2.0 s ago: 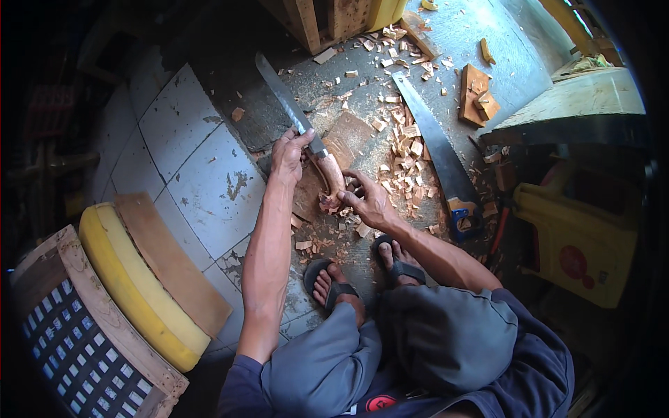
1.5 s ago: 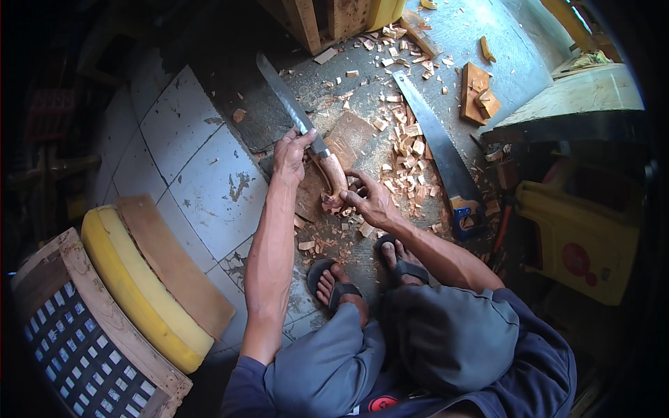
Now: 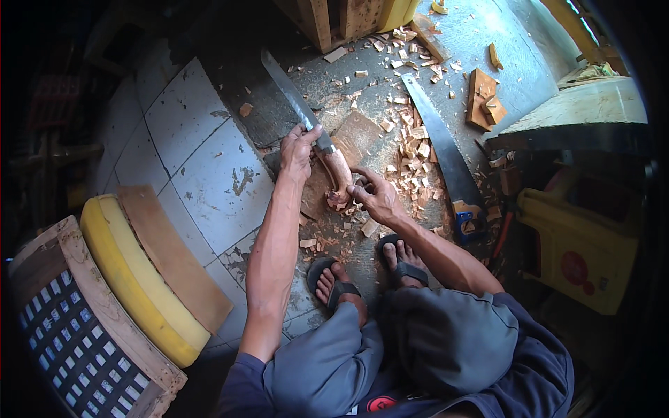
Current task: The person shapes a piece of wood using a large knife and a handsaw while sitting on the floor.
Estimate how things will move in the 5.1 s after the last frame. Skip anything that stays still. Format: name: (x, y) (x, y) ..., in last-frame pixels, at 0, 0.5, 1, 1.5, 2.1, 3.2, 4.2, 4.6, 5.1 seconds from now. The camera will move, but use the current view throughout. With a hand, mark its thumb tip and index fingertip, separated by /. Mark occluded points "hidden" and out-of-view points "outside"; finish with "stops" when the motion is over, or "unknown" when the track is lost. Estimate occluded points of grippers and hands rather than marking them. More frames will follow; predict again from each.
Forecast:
large knife with wooden handle: (307, 118) (308, 119) (307, 119) (322, 125) (325, 132) (305, 150) (317, 138) (315, 136) (322, 148)
curved wooden handle blank: (327, 176) (327, 175) (327, 175) (333, 178) (306, 170) (312, 183) (320, 177) stops
left hand: (321, 127)/(317, 123) (322, 127)/(318, 123) (321, 126)/(317, 121) (317, 137)/(309, 132) (283, 174)/(288, 169) (310, 176)/(302, 178) (316, 170)/(308, 173) stops
right hand: (349, 188)/(353, 170) (350, 189)/(353, 171) (350, 189)/(353, 171) (366, 182)/(372, 155) (359, 199)/(356, 180) (350, 201)/(349, 186) (357, 197)/(358, 180) (358, 194)/(358, 180) (355, 195)/(360, 190)

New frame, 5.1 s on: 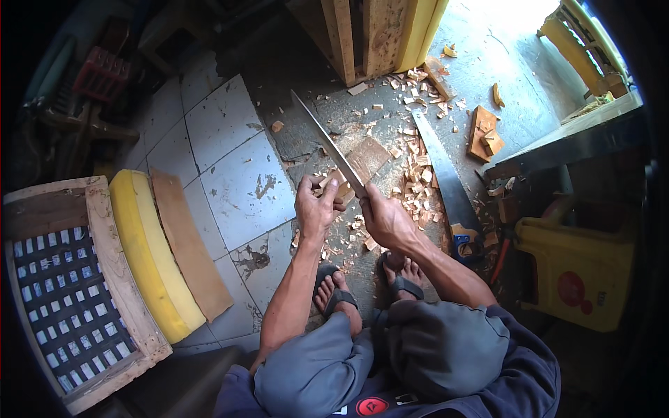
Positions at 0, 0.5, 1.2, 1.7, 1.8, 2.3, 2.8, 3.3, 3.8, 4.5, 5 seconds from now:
large knife with wooden handle: (339, 158) (349, 139) (342, 149) (346, 166) (346, 152) (341, 135) (358, 144) (358, 154) (346, 144) (356, 148) (348, 154)
curved wooden handle blank: (337, 185) (337, 178) (340, 180) (339, 178) (339, 177) (331, 183) (344, 198) (341, 182) (334, 178) (350, 169) (348, 167)
left hand: (335, 179)/(327, 181) (335, 177)/(327, 181) (336, 172)/(329, 175) (337, 174)/(330, 176) (336, 175)/(329, 178) (325, 182)/(319, 184) (339, 191)/(337, 193) (327, 179)/(317, 161) (332, 188)/(320, 174) (343, 180)/(337, 165) (340, 178)/(335, 162)
right hand: (362, 200)/(367, 198) (373, 200)/(375, 184) (366, 198)/(370, 195) (375, 210)/(377, 206) (370, 202)/(375, 197) (364, 204)/(367, 186) (367, 197)/(373, 194) (367, 213)/(373, 197) (375, 199)/(377, 193) (376, 197)/(378, 193) (368, 200)/(368, 193)

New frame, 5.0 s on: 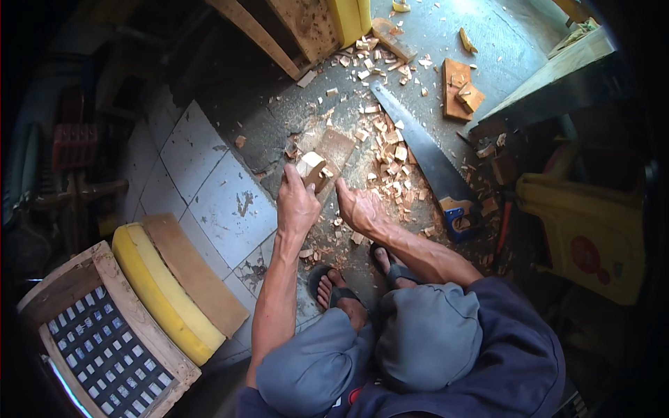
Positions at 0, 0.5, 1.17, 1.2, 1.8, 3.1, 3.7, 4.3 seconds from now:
large knife with wooden handle: (314, 153) (325, 159) (314, 160) (311, 158) (332, 153) (326, 150) (308, 143) (312, 151)
curved wooden handle blank: (313, 170) (318, 169) (312, 170) (316, 169) (323, 159) (311, 161) stops
left hand: (308, 183)/(297, 169) (315, 182)/(303, 168) (313, 184)/(302, 172) (313, 183)/(302, 172) (324, 176)/(312, 165) (310, 177)/(294, 162) stops
right hand: (346, 195)/(345, 187) (353, 193)/(353, 187) (348, 194)/(352, 190) (349, 195)/(352, 191) (359, 182)/(358, 176) (350, 183)/(352, 179) (340, 178)/(344, 176) (347, 181)/(348, 177)

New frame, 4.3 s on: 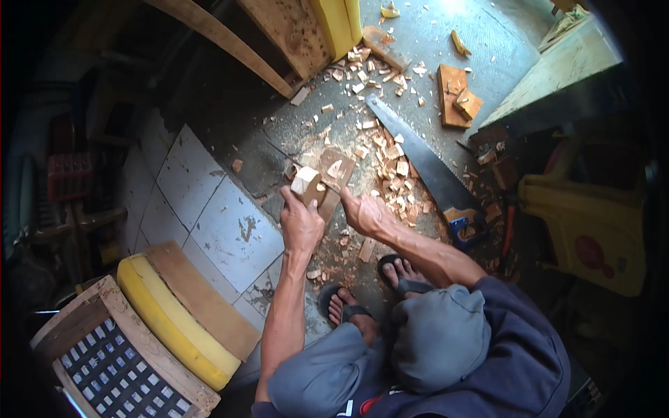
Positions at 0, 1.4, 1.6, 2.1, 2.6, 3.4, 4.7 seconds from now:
large knife with wooden handle: (311, 173) (314, 171) (321, 172) (305, 180) (325, 173) (328, 176) (322, 176)
right hand: (349, 202)/(349, 197) (353, 199)/(354, 195) (357, 197)/(358, 193) (346, 205)/(346, 200) (359, 201)/(360, 195) (363, 202)/(361, 196) (362, 205)/(361, 198)

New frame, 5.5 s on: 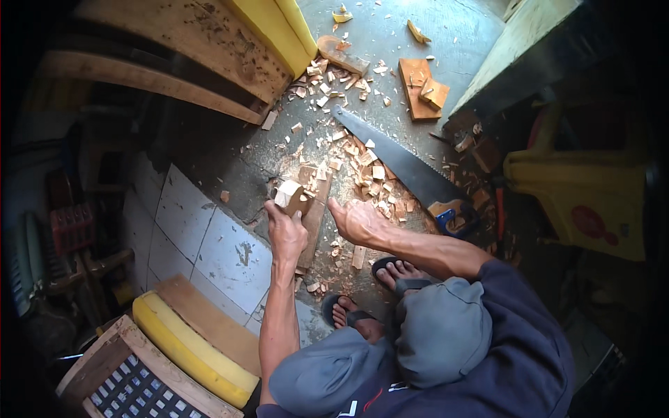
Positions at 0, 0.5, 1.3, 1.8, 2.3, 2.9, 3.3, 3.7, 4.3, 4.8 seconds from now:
large knife with wooden handle: (303, 191) (299, 191) (282, 191) (281, 182) (290, 194) (295, 185) (289, 188) (290, 190) (283, 194) (294, 171)
curved wooden handle blank: (292, 198) (286, 195) (292, 205) (295, 206) (302, 220) (300, 208) (298, 210) (300, 211) (294, 216) (305, 195)
left hand: (298, 207)/(280, 199) (291, 208)/(275, 199) (290, 213)/(282, 203) (287, 221)/(287, 204) (298, 233)/(290, 211) (297, 227)/(292, 200) (286, 234)/(288, 211) (288, 230)/(293, 207) (283, 232)/(286, 208) (288, 217)/(292, 192)

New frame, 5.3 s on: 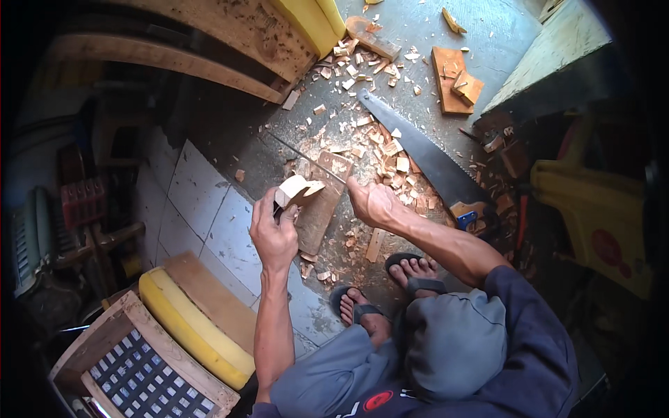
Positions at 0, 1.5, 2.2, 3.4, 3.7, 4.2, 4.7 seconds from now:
large knife with wooden handle: (319, 166) (316, 176) (322, 188) (319, 184) (314, 185) (305, 176) (310, 174)
curved wooden handle blank: (296, 192) (296, 195) (301, 197) (303, 198) (303, 205) (303, 199) (307, 202)
left hand: (289, 208)/(280, 189) (304, 200)/(287, 201) (304, 207)/(289, 200) (304, 212)/(288, 203) (304, 218)/(290, 209) (304, 213)/(289, 204) (307, 220)/(294, 208)
right hand: (357, 193)/(358, 190) (351, 204)/(353, 200) (356, 207)/(360, 205) (352, 203)/(355, 201) (348, 207)/(351, 207) (348, 206)/(351, 204) (351, 213)/(352, 209)

